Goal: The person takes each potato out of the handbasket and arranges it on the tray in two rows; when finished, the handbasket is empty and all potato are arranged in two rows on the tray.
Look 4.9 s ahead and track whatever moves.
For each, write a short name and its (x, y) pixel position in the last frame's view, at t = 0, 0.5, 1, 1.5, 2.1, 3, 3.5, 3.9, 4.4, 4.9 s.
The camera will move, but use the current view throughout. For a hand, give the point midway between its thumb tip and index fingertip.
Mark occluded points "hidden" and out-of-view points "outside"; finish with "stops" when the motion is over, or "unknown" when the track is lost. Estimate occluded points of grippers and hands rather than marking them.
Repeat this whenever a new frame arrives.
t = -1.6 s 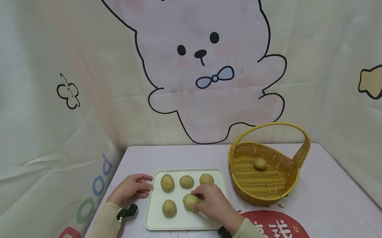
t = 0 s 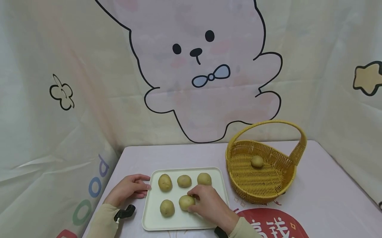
yellow potato: (257, 161) (257, 161) (257, 161) (257, 161) (257, 161) (257, 162) (255, 161) (254, 159) (250, 169) (219, 189)
right hand: (191, 205) (192, 202) (199, 201) (243, 186) (262, 160) (265, 161) (259, 162) (257, 161) (253, 171) (222, 192)

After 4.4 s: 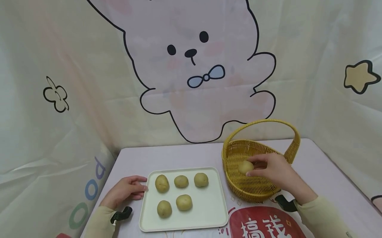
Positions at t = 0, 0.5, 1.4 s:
yellow potato: (246, 168) (215, 189) (205, 202)
right hand: (249, 170) (219, 191) (207, 204)

